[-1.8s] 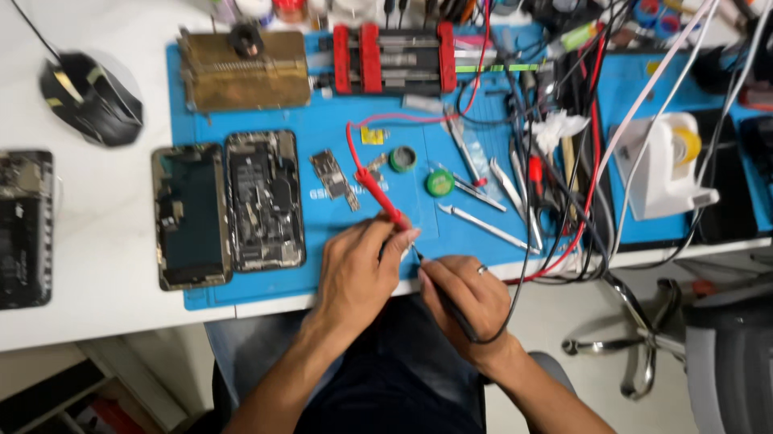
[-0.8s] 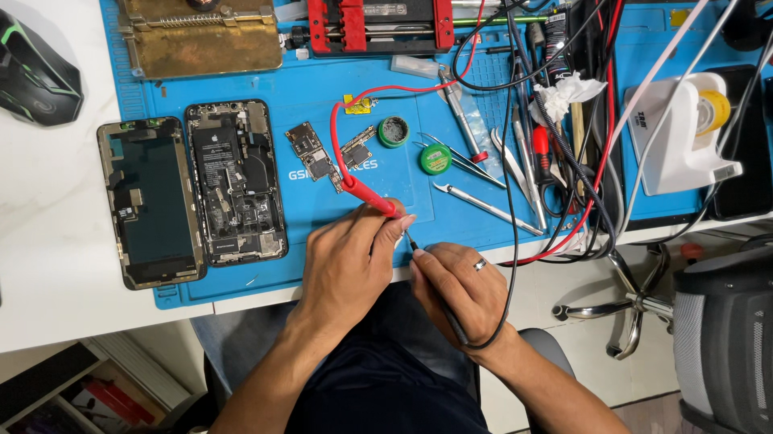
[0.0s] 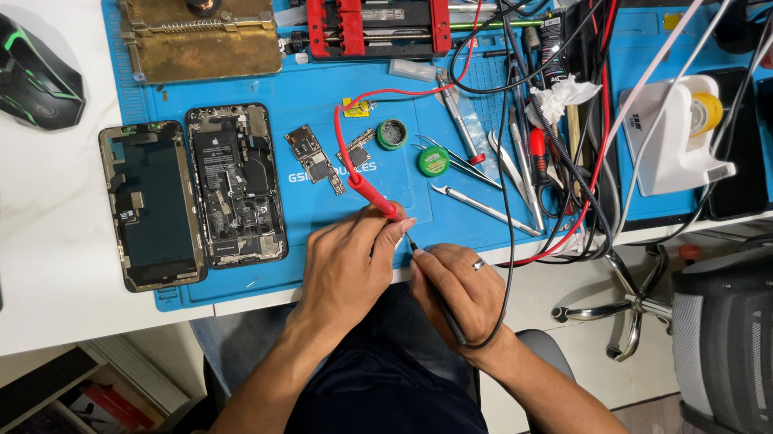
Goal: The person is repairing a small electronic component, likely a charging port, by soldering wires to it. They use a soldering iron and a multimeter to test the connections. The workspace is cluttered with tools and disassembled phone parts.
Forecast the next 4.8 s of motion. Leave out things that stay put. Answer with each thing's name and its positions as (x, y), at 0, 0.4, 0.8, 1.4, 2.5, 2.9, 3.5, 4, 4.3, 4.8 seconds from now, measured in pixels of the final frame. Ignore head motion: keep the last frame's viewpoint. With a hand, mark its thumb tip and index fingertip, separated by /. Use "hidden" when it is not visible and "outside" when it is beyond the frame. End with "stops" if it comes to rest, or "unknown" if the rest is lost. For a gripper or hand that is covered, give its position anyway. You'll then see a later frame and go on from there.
red multimeter probe: (376, 198) (380, 198) (384, 194) (374, 190) (380, 199) (380, 199) (387, 200) (389, 201) (394, 201) (400, 204)

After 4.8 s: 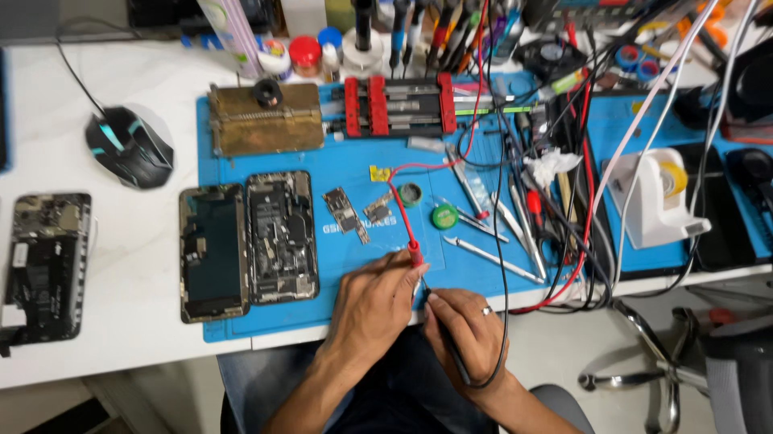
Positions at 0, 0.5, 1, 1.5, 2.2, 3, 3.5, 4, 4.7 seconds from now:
red multimeter probe: (415, 254) (410, 316) (416, 312) (419, 309) (420, 280) (430, 320) (428, 316) (419, 279) (369, 240)
black multimeter probe: (451, 341) (455, 349) (451, 346) (452, 335) (448, 317) (465, 342) (465, 341) (457, 329) (469, 345)
left hand: (419, 271)/(424, 261) (418, 277)/(419, 278) (410, 277)/(421, 270) (415, 274)/(421, 262) (415, 277)/(426, 271) (409, 274)/(422, 269) (411, 272)/(422, 269) (414, 269)/(424, 264) (422, 265)/(415, 263)
right hand: (429, 310)/(433, 300) (429, 317)/(436, 303) (427, 331)/(436, 310) (429, 314)/(436, 301) (435, 304)/(436, 296) (434, 318)/(440, 298) stops

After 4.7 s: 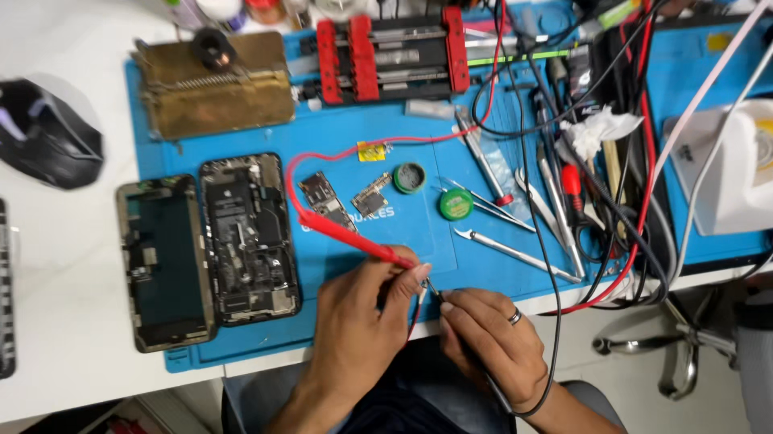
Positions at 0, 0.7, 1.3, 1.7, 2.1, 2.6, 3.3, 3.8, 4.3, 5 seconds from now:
red multimeter probe: (356, 241) (406, 206) (421, 211) stops
black multimeter probe: (483, 368) (481, 366) (481, 366) (482, 366) (482, 366) (482, 364) (482, 364) (482, 364) (481, 362) (466, 333)
left hand: (423, 271)/(415, 267) (428, 263)/(427, 247) (432, 265)/(428, 250) (432, 266)/(428, 251) (432, 266)/(428, 251) (434, 262)/(429, 251) (434, 263)/(429, 253) (434, 262)/(427, 253) (435, 265)/(429, 254) (434, 261)/(426, 246)

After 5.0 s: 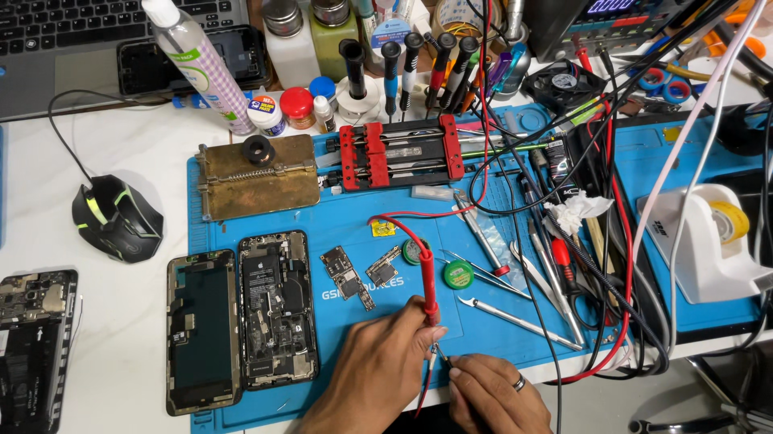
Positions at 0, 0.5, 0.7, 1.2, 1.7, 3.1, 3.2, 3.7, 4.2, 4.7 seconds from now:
red multimeter probe: (429, 286) (396, 348) (400, 368) (375, 402) (337, 366) outside outside outside outside outside
black multimeter probe: (473, 401) (477, 401) (482, 402) (534, 403) (535, 388) outside outside outside outside outside
small connector with red and black wires: (432, 358) (434, 364) (437, 371) hidden hidden hidden hidden outside (368, 415) outside
small red-handled needle tool: hidden hidden hidden hidden hidden (445, 416) (431, 351) (422, 325) stops
left hand: (440, 330)/(432, 315) (440, 342)/(426, 346) (438, 349)/(431, 359) (439, 361)/(440, 361) (425, 349)/(427, 342) outside (422, 380)/(418, 367) (351, 418)/(357, 403) (364, 416)/(365, 409) outside
right hand: (449, 382)/(450, 372) (455, 386)/(452, 370) (456, 382)/(456, 372) (493, 375)/(492, 358) (498, 367)/(493, 344) outside outside outside outside outside

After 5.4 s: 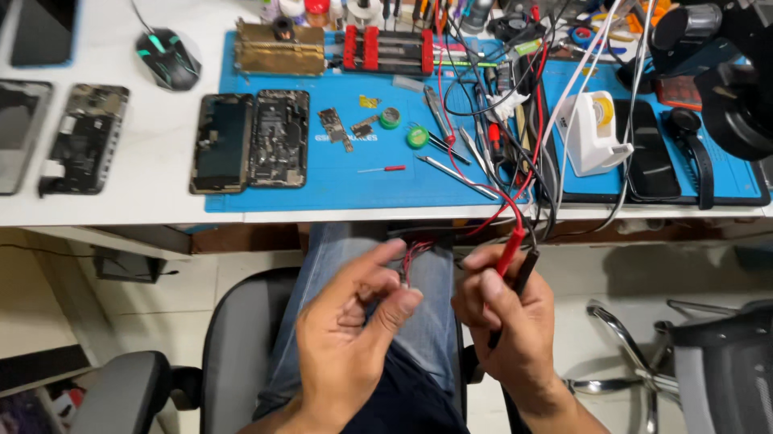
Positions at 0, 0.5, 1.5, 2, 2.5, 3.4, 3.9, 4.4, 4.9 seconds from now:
red multimeter probe: (507, 254) (450, 243) (434, 229) (437, 231) (441, 233) (442, 244) (438, 241) (437, 237) (454, 240)
black multimeter probe: (519, 281) (469, 249) (445, 235) (447, 236) (447, 240) (453, 243) (448, 242) (446, 238) (459, 244)
small connector with red and black wires: (403, 282) (403, 267) (406, 254) (409, 256) (412, 264) (418, 278) (418, 277) (417, 275) (410, 266)
left hand: (413, 294)/(394, 248) (405, 271)/(395, 265) (403, 251)/(398, 252) (407, 254)/(401, 257) (411, 262)/(403, 265) (412, 264)/(410, 273) (410, 262)/(408, 271) (411, 263)/(409, 272) (399, 255)/(399, 250)
right hand: (489, 278)/(469, 267) (417, 268)/(408, 265) (416, 254)/(405, 262) (418, 258)/(408, 263) (422, 262)/(416, 266) (423, 271)/(423, 285) (423, 269)/(423, 282) (420, 266)/(421, 280) (422, 264)/(413, 268)

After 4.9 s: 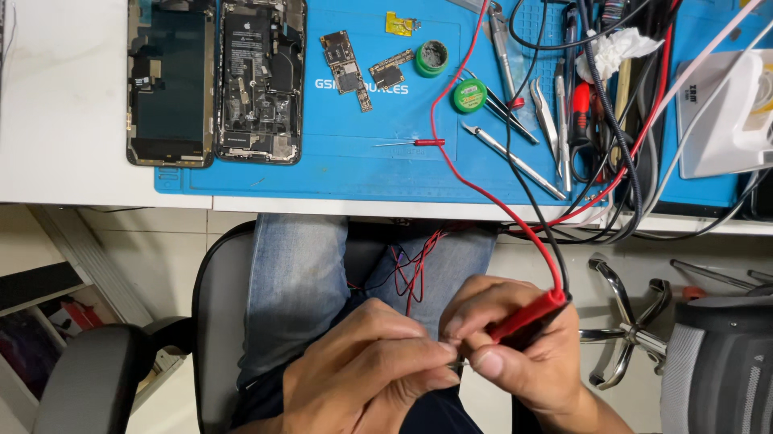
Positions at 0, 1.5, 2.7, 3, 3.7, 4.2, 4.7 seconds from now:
red multimeter probe: (527, 315) (582, 264) (465, 333) (490, 364) (481, 384) (463, 374) (448, 376)
black multimeter probe: (535, 325) (597, 290) (490, 340) (507, 370) (508, 385) (488, 378) (475, 379)
small connector with red and black wires: (460, 360) hidden (392, 416) (373, 410) (372, 376) (373, 375) (382, 366)
left hand: (451, 363)/(450, 345) (351, 248)/(343, 248) (404, 406)/(415, 397) (389, 425)/(405, 405) (390, 408)/(374, 378) (393, 404)/(371, 378) (399, 386)/(370, 381)
right hand: (478, 355)/(456, 334) (543, 269)/(529, 274) (424, 351)/(425, 341) (431, 383)/(441, 365) (419, 395)/(428, 377) (413, 393)/(414, 369) (407, 386)/(413, 371)

